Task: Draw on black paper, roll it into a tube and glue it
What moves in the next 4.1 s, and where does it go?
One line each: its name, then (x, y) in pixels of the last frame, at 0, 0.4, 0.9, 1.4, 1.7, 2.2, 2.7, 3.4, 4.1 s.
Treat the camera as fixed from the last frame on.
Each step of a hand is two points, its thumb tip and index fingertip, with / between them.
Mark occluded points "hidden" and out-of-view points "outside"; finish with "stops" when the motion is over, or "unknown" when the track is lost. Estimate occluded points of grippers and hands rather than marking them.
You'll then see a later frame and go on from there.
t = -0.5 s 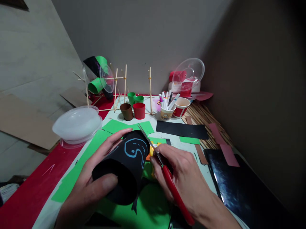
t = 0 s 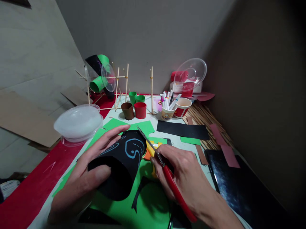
black paper tube with blue drawings: (120, 163) (118, 163) (115, 163) (110, 163) (115, 168) (114, 173) (112, 177) (138, 178) (134, 158)
red-handled scissors: (165, 168) (164, 169) (164, 169) (161, 169) (161, 170) (162, 172) (167, 161) (162, 165) (165, 162)
right hand: (157, 163)/(165, 171) (151, 162)/(162, 172) (157, 161)/(163, 174) (148, 166)/(163, 174) (144, 173)/(160, 174) (149, 167)/(164, 177) (149, 160)/(164, 172) (149, 166)/(150, 164) (146, 161)/(152, 160)

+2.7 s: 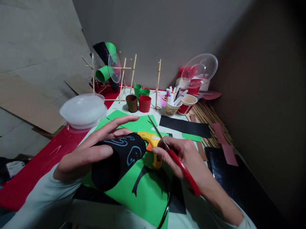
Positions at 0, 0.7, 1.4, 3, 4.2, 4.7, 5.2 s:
black paper tube with blue drawings: (119, 160) (141, 165) (139, 145) (112, 163) (113, 170) (112, 169) (112, 168)
red-handled scissors: (170, 151) (165, 156) (169, 151) (156, 158) (155, 163) stops
left hand: (116, 144)/(133, 119) (140, 140)/(149, 133) (121, 126)/(140, 122) (116, 131)/(135, 137) (133, 133)/(146, 143) (131, 133)/(145, 143) (129, 133)/(143, 141)
right hand: (153, 149)/(166, 161) (152, 155)/(153, 154) (152, 149)/(156, 149) (146, 163)/(144, 157) (156, 165)/(144, 157) (154, 165)/(145, 161) (155, 163)/(148, 165)

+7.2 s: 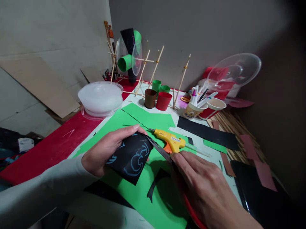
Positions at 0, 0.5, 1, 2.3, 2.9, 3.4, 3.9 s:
black paper tube with blue drawings: (131, 158) (132, 159) (130, 158) (123, 155) (124, 155) (124, 153) (128, 162)
red-handled scissors: (172, 163) (172, 164) (171, 163) (174, 169) (174, 168) stops
left hand: (138, 127)/(145, 134) (141, 126)/(148, 137) (139, 127)/(145, 135) (142, 118)/(149, 128) (139, 118)/(149, 130) (136, 117)/(146, 129) (144, 123)/(151, 139)
right hand: (181, 165)/(170, 170) (164, 165)/(165, 162) (181, 166)/(169, 166) (162, 174)/(168, 175) (163, 172)/(168, 173) (163, 172)/(166, 170) (161, 171)/(165, 169)

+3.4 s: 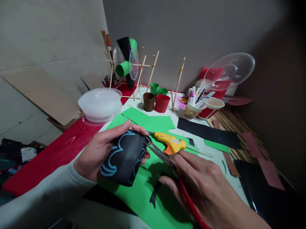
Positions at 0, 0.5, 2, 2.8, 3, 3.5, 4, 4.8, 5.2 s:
black paper tube with blue drawings: (124, 158) (128, 167) (132, 170) (131, 169) (130, 167) (133, 172) (131, 173) (133, 173) (129, 162)
red-handled scissors: (174, 169) (173, 169) (174, 172) (173, 171) (173, 170) (171, 171) (171, 171) (173, 173) (190, 171)
left hand: (134, 121)/(145, 133) (142, 127)/(150, 143) (145, 133)/(153, 150) (146, 133)/(150, 145) (139, 131)/(147, 143) (154, 134)/(152, 148) (148, 131)/(152, 148) (146, 131)/(154, 148) (136, 122)/(152, 142)
right hand: (164, 175)/(167, 174) (162, 174)/(166, 173) (170, 171)/(170, 179) (179, 169)/(172, 177) (170, 170)/(170, 175) (162, 173)/(166, 174) (160, 177)/(168, 177) (177, 170)/(170, 178) (169, 163)/(185, 179)

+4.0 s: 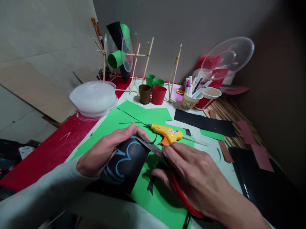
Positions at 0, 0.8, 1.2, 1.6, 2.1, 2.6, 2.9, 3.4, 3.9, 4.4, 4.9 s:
black paper tube with blue drawings: (126, 164) (128, 163) (124, 153) (117, 145) (114, 153) (120, 165) (116, 153) (111, 151) (119, 155) (124, 164) (124, 163)
red-handled scissors: (166, 160) (168, 162) (185, 159) (183, 151) (186, 154) (176, 159) (171, 162) (167, 163) (174, 163) (165, 164) (165, 165)
left hand: (142, 122)/(147, 139) (140, 122)/(150, 139) (130, 113)/(147, 133) (122, 107)/(144, 125) (123, 109)/(152, 122) (133, 119)/(154, 135) (129, 114)/(151, 126) (124, 111)/(145, 127) (129, 113)/(148, 130) (133, 117)/(154, 136) (134, 119)/(155, 138)
right hand: (156, 166)/(164, 166) (172, 159)/(166, 167) (165, 152)/(180, 166) (175, 146)/(169, 170) (163, 166)/(167, 167) unknown

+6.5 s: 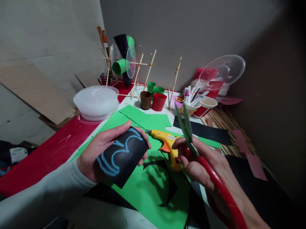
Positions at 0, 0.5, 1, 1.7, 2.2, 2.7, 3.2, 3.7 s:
black paper tube with blue drawings: (122, 156) (124, 179) (127, 167) (137, 161) (150, 165) stops
red-handled scissors: (199, 158) (181, 165) (178, 167) (182, 156) (174, 147) (168, 151) (171, 154) (184, 140)
thin black paper sliver: hidden hidden hidden hidden (154, 129) (145, 135) (122, 112) (111, 153)
left hand: (135, 121)/(145, 137) (138, 135)/(157, 138) (142, 130)/(146, 141) (154, 144)/(152, 142) (136, 129)/(136, 119) (151, 144)/(144, 146) (134, 122)/(128, 125) (111, 153)/(111, 156)
right hand: (177, 160)/(178, 161) (167, 172)/(162, 171) (158, 172)/(163, 170) (169, 158)/(169, 151) (171, 157)/(170, 140) (168, 156)/(167, 140) (166, 160)/(167, 142) (177, 149)/(182, 130)

